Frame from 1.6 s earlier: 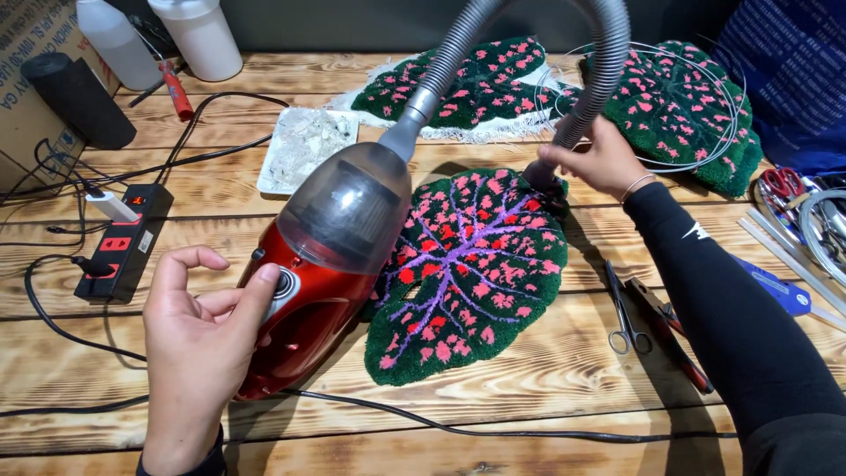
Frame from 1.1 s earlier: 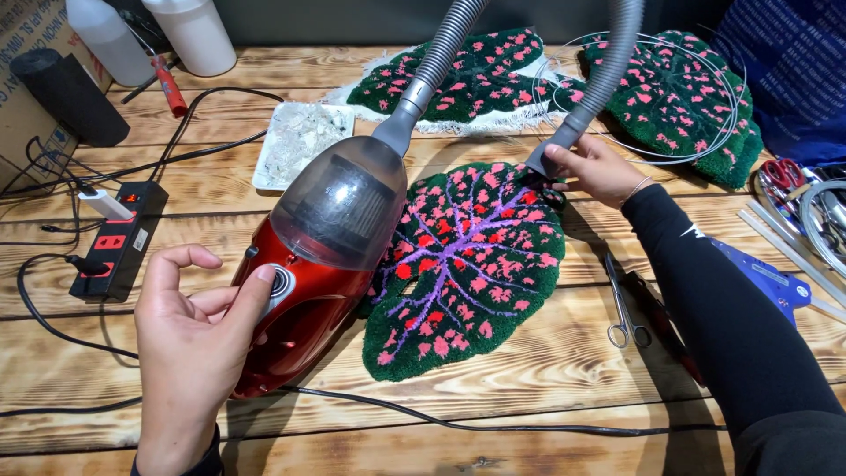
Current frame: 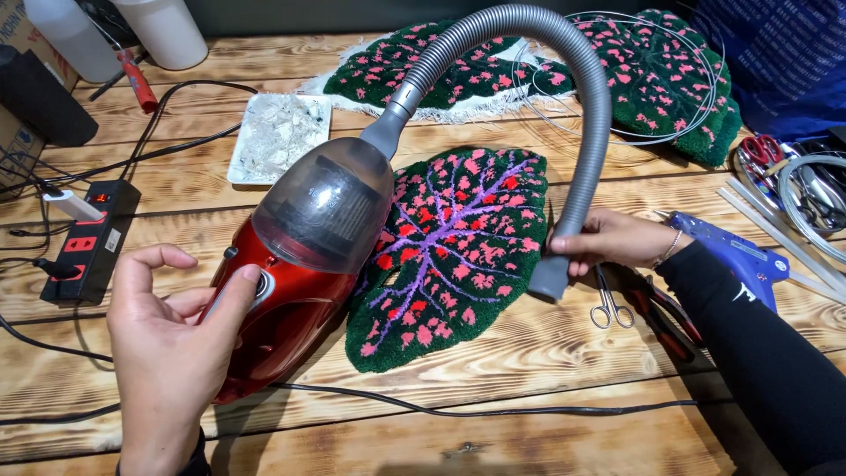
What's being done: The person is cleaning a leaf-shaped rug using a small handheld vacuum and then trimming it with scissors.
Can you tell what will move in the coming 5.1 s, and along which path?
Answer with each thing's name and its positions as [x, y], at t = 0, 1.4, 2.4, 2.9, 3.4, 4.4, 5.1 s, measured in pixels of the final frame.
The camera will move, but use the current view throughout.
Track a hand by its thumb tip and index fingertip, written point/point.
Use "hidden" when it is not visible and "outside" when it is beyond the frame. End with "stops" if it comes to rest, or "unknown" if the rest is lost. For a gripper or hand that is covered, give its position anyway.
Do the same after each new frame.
red handheld vacuum with grey hose: [304, 264] [300, 257] [287, 258] [267, 254] [274, 263] [300, 270] [315, 271]
left hand: [248, 274]/[191, 255] [251, 268]/[195, 254] [224, 275]/[166, 263] [196, 278]/[138, 269] [216, 284]/[153, 275] [234, 286]/[173, 272] [255, 282]/[195, 265]
right hand: [560, 243]/[552, 248] [509, 229]/[508, 235] [470, 252]/[473, 255] [421, 204]/[427, 211] [475, 293]/[472, 288] [569, 277]/[568, 274] [537, 324]/[572, 256]

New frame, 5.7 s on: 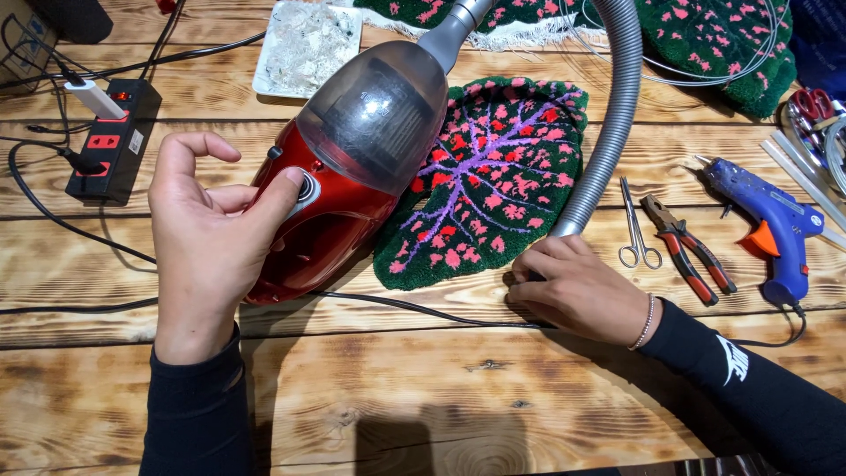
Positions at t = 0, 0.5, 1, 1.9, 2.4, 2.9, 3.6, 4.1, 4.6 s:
left hand: [292, 174]/[232, 150] [295, 175]/[235, 150] [291, 172]/[232, 149] [293, 171]/[235, 147] [293, 170]/[234, 144] [293, 169]/[235, 143] [287, 173]/[227, 147] [271, 169]/[209, 146] [280, 171]/[215, 145]
right hand: [523, 315]/[513, 301] [536, 259]/[522, 262] [501, 324]/[504, 316] [523, 352]/[523, 334] [487, 338]/[494, 328] [479, 341]/[476, 328] [560, 312]/[540, 250] [525, 264]/[503, 231] [541, 300]/[538, 265]

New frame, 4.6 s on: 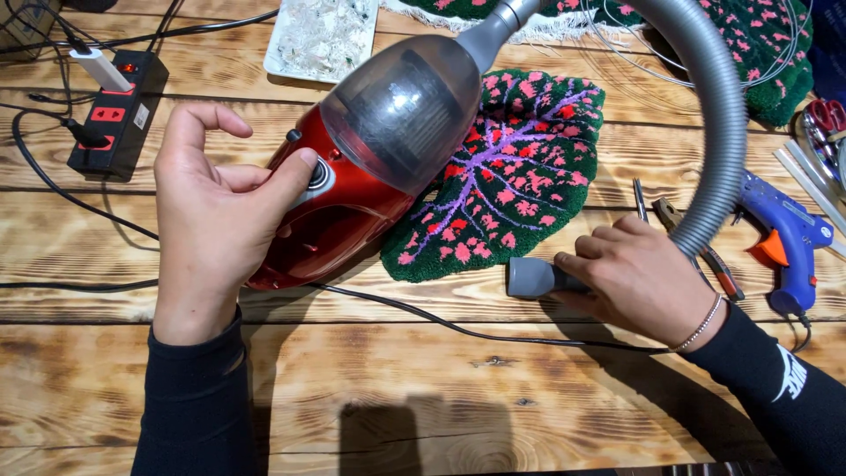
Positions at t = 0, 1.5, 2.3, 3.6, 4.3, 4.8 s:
red handheld vacuum with grey hose: [368, 164] [325, 147] [291, 137] [25, 29] outside outside
left hand: [307, 154]/[243, 124] [242, 139]/[181, 127] [192, 129]/[148, 135] outside outside outside
right hand: [560, 298]/[557, 263] [508, 235]/[484, 198] [457, 132]/[433, 96] [418, 22]/outside [229, 151]/[185, 129] [268, 143]/[217, 105]

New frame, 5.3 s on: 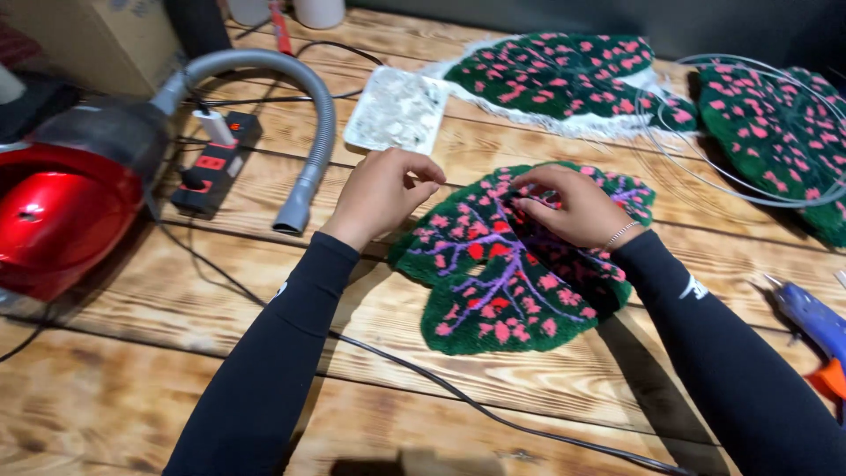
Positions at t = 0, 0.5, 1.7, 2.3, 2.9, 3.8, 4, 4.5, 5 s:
small steel scissors: [688, 363] [688, 363] [699, 308] [511, 323] [476, 349] [456, 347] [455, 348] [464, 351] [525, 288]
left hand: [438, 185]/[436, 180] [442, 246]/[441, 224] [437, 269]/[433, 266] [436, 303]/[435, 296] [436, 304]/[434, 305] [439, 307]/[431, 309] [440, 310]/[432, 310] [434, 298]/[428, 296] [401, 158]/[399, 163]
right hand: [521, 205]/[516, 187] [554, 256]/[544, 239] [689, 321]/[697, 323] [525, 345]/[487, 350] [503, 358]/[485, 399] [471, 360]/[461, 395] [465, 362]/[456, 394] [471, 378]/[479, 415] [546, 303]/[524, 337]

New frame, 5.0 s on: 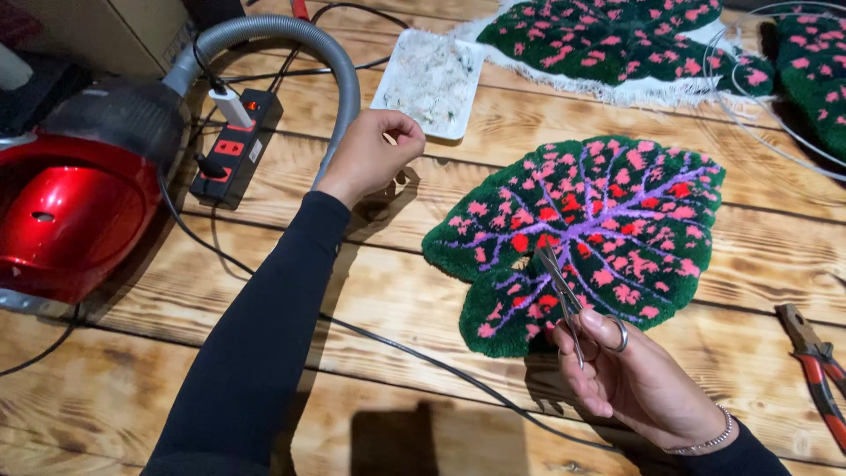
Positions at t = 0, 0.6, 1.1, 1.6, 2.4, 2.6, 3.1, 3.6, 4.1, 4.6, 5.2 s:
small steel scissors: [568, 299] [592, 281] [636, 279] [688, 269] [670, 383] [658, 430] [645, 402] [648, 397] [655, 400] [644, 397] [641, 393]
left hand: [422, 142]/[419, 148] [435, 103]/[427, 102] [470, 156]/[460, 158] [450, 197]/[444, 197] [561, 377]/[566, 344] [565, 373]/[574, 343] [569, 382]/[564, 363] outside/[601, 370] outside/[596, 373] stops
right hand: [590, 311]/[563, 348] [611, 296]/[587, 331] [633, 325]/[624, 322] [685, 318]/[665, 313] [711, 441]/[687, 415] outside/[680, 470] [693, 450]/[675, 448] [694, 439]/[664, 431] [699, 439]/[669, 434] [686, 436]/[663, 425] [679, 440]/[656, 422]

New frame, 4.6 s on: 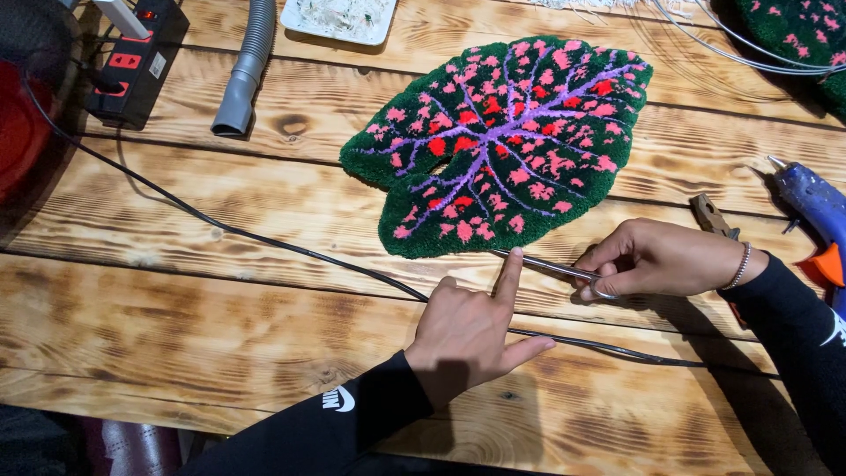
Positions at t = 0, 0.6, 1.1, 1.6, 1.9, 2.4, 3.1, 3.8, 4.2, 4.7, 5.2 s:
small steel scissors: [555, 270] [552, 266] [555, 270] [572, 276] [572, 275] [574, 272] [568, 270] [568, 268] [567, 228] [573, 210] [582, 185]
left hand: [551, 347]/[507, 247] [552, 344]/[507, 244] [550, 340]/[509, 249] [494, 285]/[486, 254] [496, 284]/[490, 247] [491, 282]/[485, 263] [492, 271]/[489, 252] [476, 270]/[471, 270] [376, 7]/[370, 20] outside outside
right hand: [586, 296]/[571, 293] [580, 300]/[565, 291] [588, 306]/[572, 293] [606, 313]/[589, 303] [610, 312]/[590, 301] [609, 311]/[589, 297] [606, 311]/[588, 303] [608, 309]/[582, 299] [601, 271]/[579, 259] [596, 256]/[583, 243] [604, 223]/[586, 225]

